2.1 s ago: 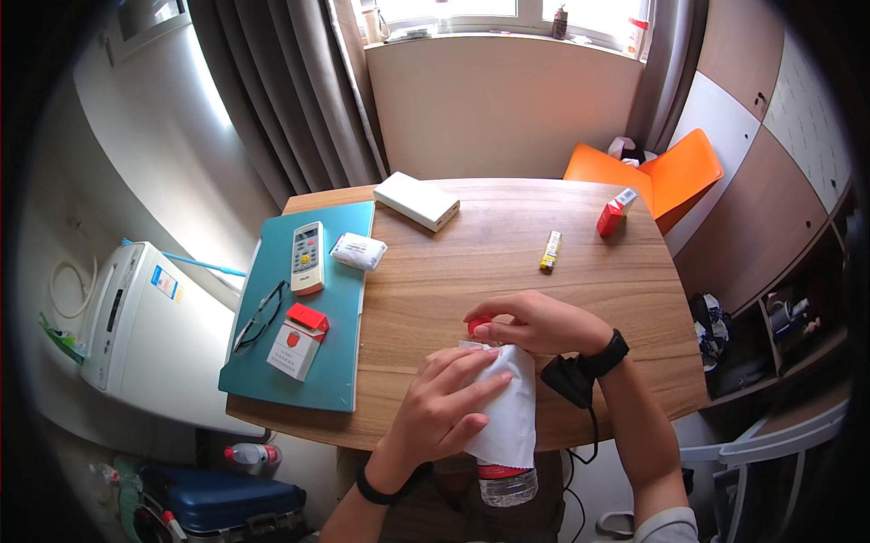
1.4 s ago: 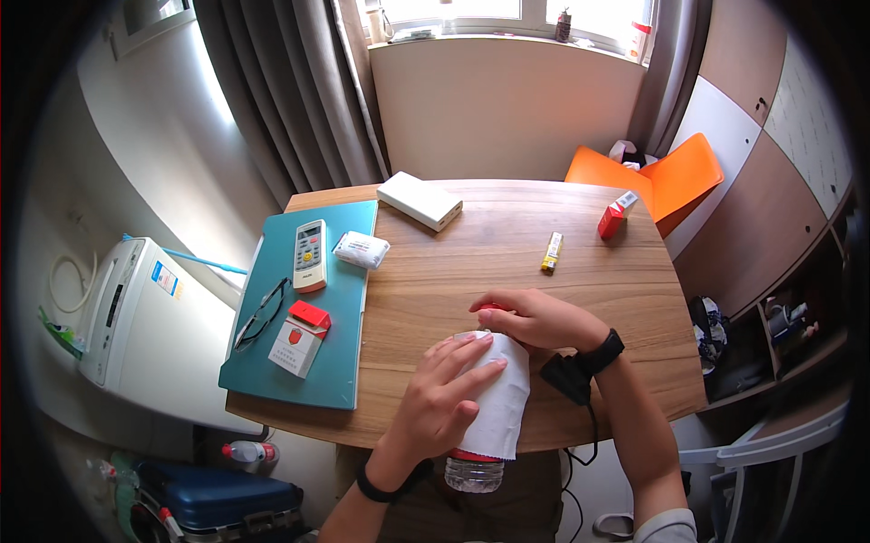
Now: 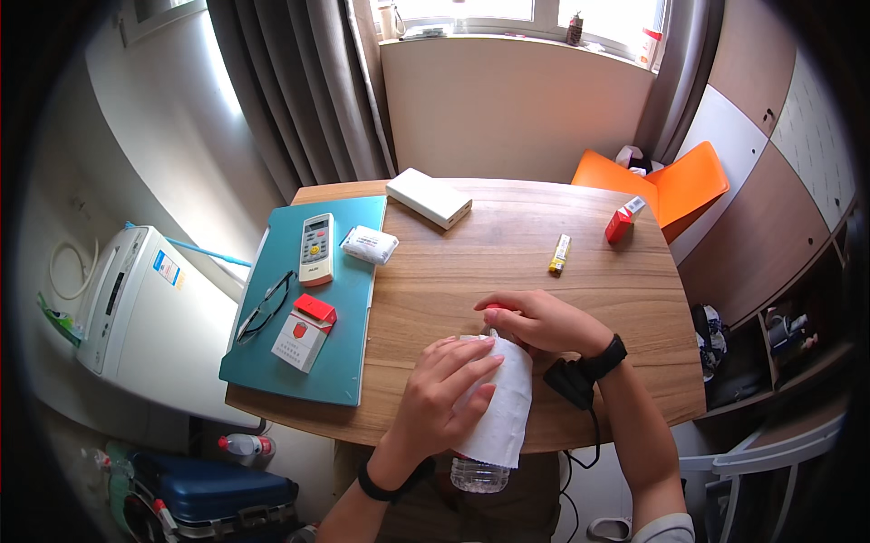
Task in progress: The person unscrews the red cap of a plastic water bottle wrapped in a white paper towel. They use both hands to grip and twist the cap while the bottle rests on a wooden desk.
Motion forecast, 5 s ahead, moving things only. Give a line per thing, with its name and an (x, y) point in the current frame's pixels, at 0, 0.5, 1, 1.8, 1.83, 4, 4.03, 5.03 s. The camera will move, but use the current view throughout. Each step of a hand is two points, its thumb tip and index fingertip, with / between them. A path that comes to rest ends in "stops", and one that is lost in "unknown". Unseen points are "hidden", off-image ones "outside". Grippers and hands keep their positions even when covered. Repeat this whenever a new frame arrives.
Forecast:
clear plastic water bottle with red cap: (480, 472) (479, 478) (483, 471) (487, 466) (487, 467) (518, 466) (514, 465) (493, 467)
white paper towel: (503, 407) (502, 413) (506, 402) (503, 394) (503, 395) (516, 395) (514, 394) (509, 396)

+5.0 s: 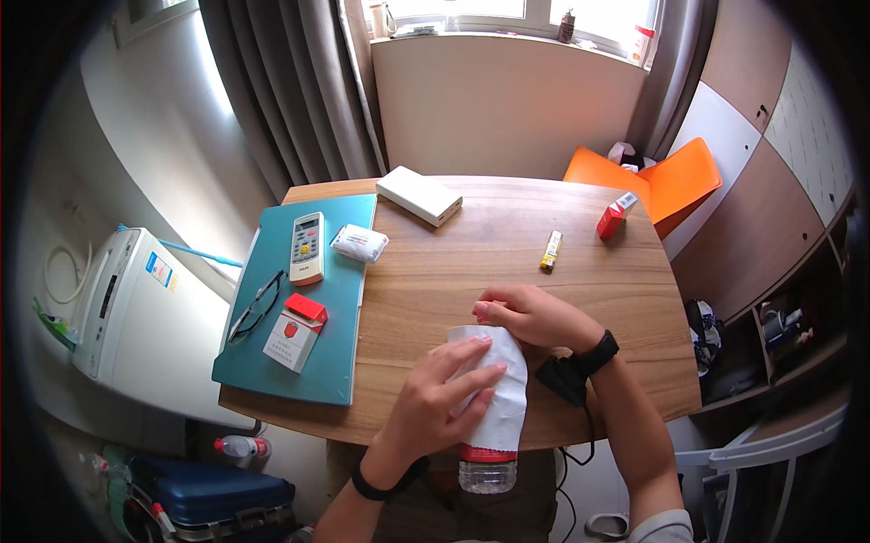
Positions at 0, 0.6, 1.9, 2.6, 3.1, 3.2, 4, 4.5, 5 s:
clear plastic water bottle with red cap: (488, 466) (487, 467) (486, 463) (487, 460) (484, 457) (486, 465) (478, 457) (468, 451) (471, 447)
white paper towel: (502, 394) (501, 395) (496, 388) (499, 380) (498, 386) (503, 383) (500, 381) (485, 383) (496, 378)
left hand: (482, 391)/(503, 367) (481, 393)/(503, 376) (480, 384)/(492, 364) (476, 378)/(495, 353) (481, 390)/(501, 373) (492, 402)/(511, 389) (487, 399)/(507, 387) (470, 388)/(493, 373) (491, 378)/(504, 366)

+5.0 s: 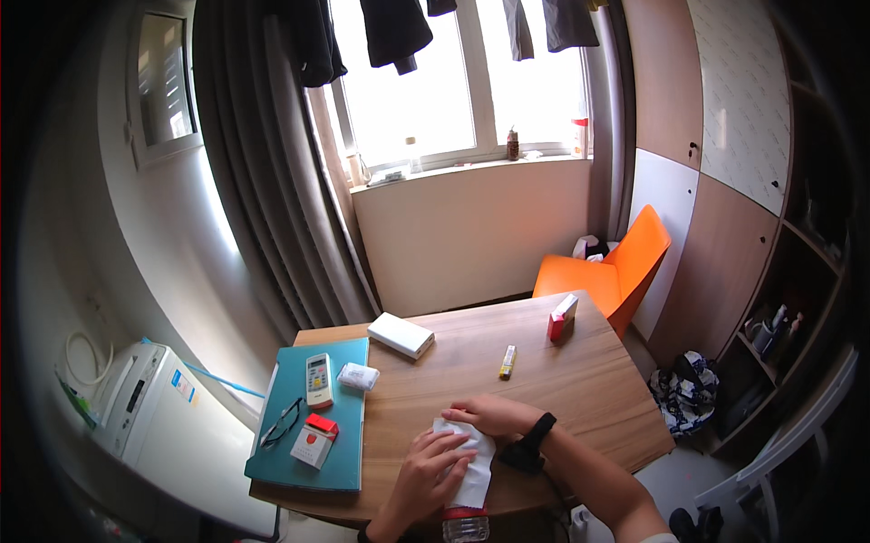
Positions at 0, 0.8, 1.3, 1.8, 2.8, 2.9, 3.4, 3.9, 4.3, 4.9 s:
clear plastic water bottle with red cap: (465, 523) (482, 527) (450, 528) (467, 527) (463, 532) (463, 534) (460, 536) (466, 532) (480, 533) (480, 522)
white paper towel: (474, 464) (454, 467) (454, 467) (454, 467) (454, 467) (454, 467) (454, 467) (454, 467) (454, 467) (470, 453)
left hand: (464, 462)/(475, 453) (497, 416)/(499, 415) (622, 391)/(611, 398) (552, 517)/(562, 506) outside/(479, 535) outside/(477, 531) outside/(483, 538) outside (449, 529)/(460, 494) (459, 489)/(470, 458)
right hand: (443, 416)/(449, 420) (462, 419)/(451, 416) (424, 420)/(431, 423) (439, 411)/(451, 418) (438, 411)/(451, 416) (438, 413)/(452, 417) (433, 413)/(447, 417) (439, 414)/(456, 420) (447, 418)/(461, 423) (454, 401)/(469, 414)

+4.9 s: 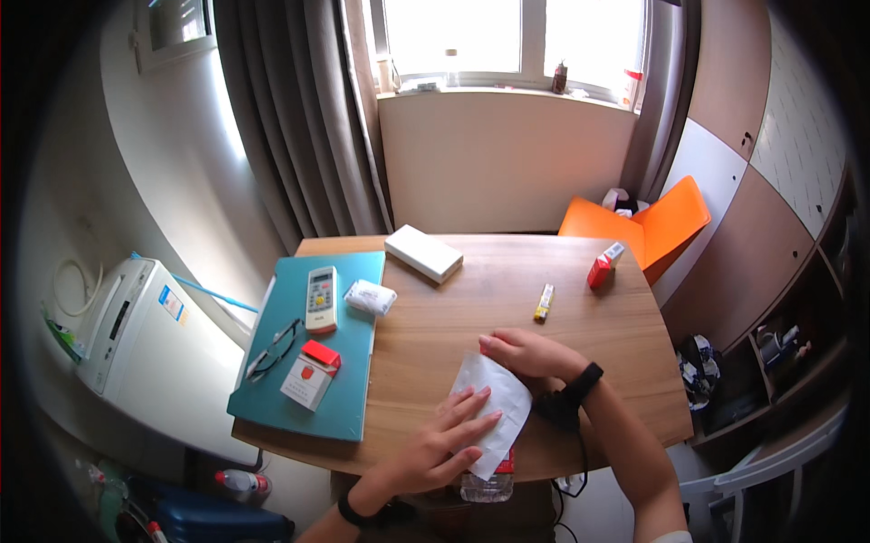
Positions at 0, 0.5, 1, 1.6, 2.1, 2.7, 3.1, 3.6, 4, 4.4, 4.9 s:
clear plastic water bottle with red cap: (488, 483) (490, 485) (485, 486) (492, 497) (490, 376) (490, 377) (489, 491) (485, 375) (487, 371) (480, 492) (487, 386)
white paper towel: (498, 407) (494, 400) (496, 402) (499, 428) (503, 438) (504, 439) (497, 421) (500, 439) (496, 439) (497, 427) (496, 456)
left hand: (479, 448)/(496, 412) (486, 442)/(496, 402) (485, 447)/(504, 416) (484, 455)/(501, 422) (483, 468)/(503, 442) (483, 471)/(505, 443) (471, 439)/(482, 409) (484, 465)/(501, 435) (480, 466)/(494, 435) (475, 443)/(485, 413) (474, 455)/(486, 440)

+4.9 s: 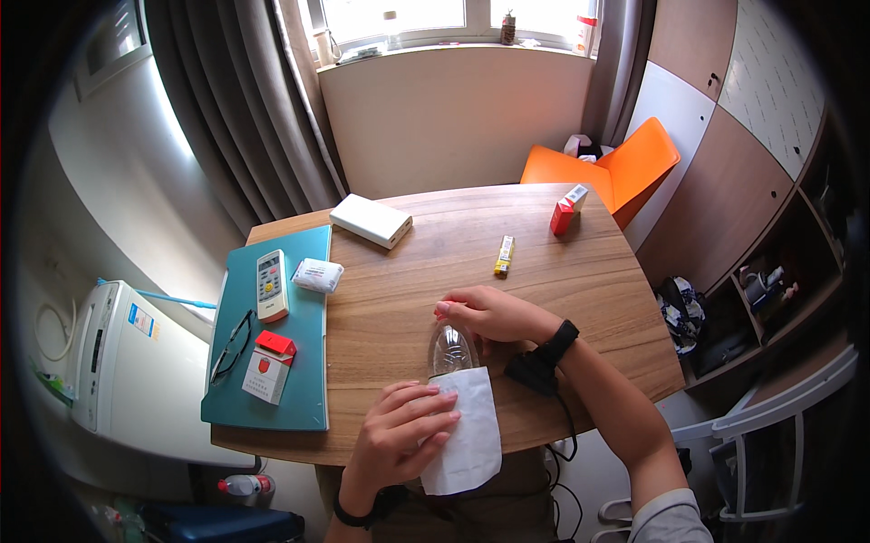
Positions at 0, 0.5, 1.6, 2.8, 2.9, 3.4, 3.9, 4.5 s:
clear plastic water bottle with red cap: (453, 353) (452, 339) stops
white paper towel: (469, 430) (466, 417) (474, 425) (474, 431) (469, 412) (468, 411) (472, 416) (469, 409)
left hand: (445, 432)/(455, 414) (440, 421)/(448, 399) (454, 436)/(463, 412) (454, 445)/(468, 424) (453, 429)/(465, 407) (446, 421)/(453, 391) (446, 429)/(462, 399) (443, 423)/(452, 389)

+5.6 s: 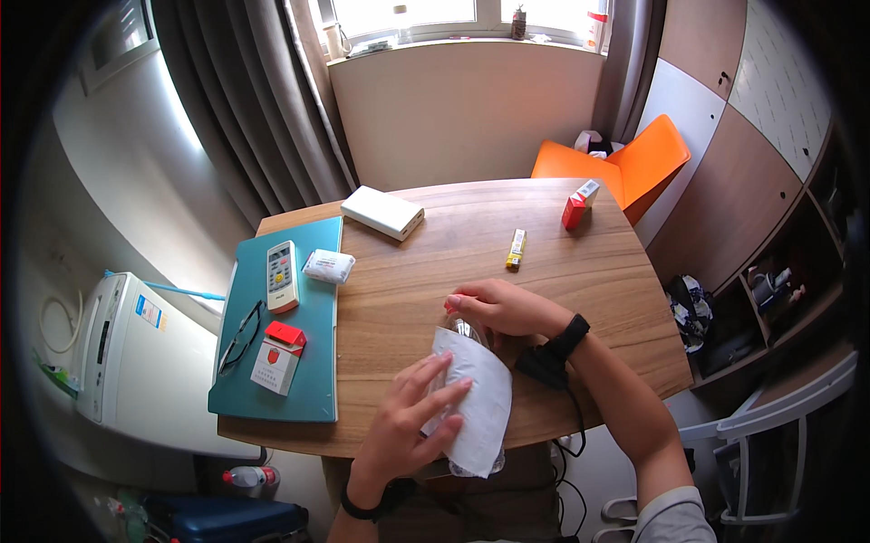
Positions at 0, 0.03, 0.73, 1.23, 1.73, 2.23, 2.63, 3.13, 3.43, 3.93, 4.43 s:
left hand: (457, 418)/(468, 384) (455, 414)/(464, 379) (462, 427)/(476, 394) (462, 426)/(476, 395) (469, 434)/(484, 404) (454, 408)/(460, 375) (463, 419)/(471, 387) (459, 419)/(468, 387) (457, 415)/(463, 382) (458, 425)/(474, 399) (458, 420)/(469, 392)

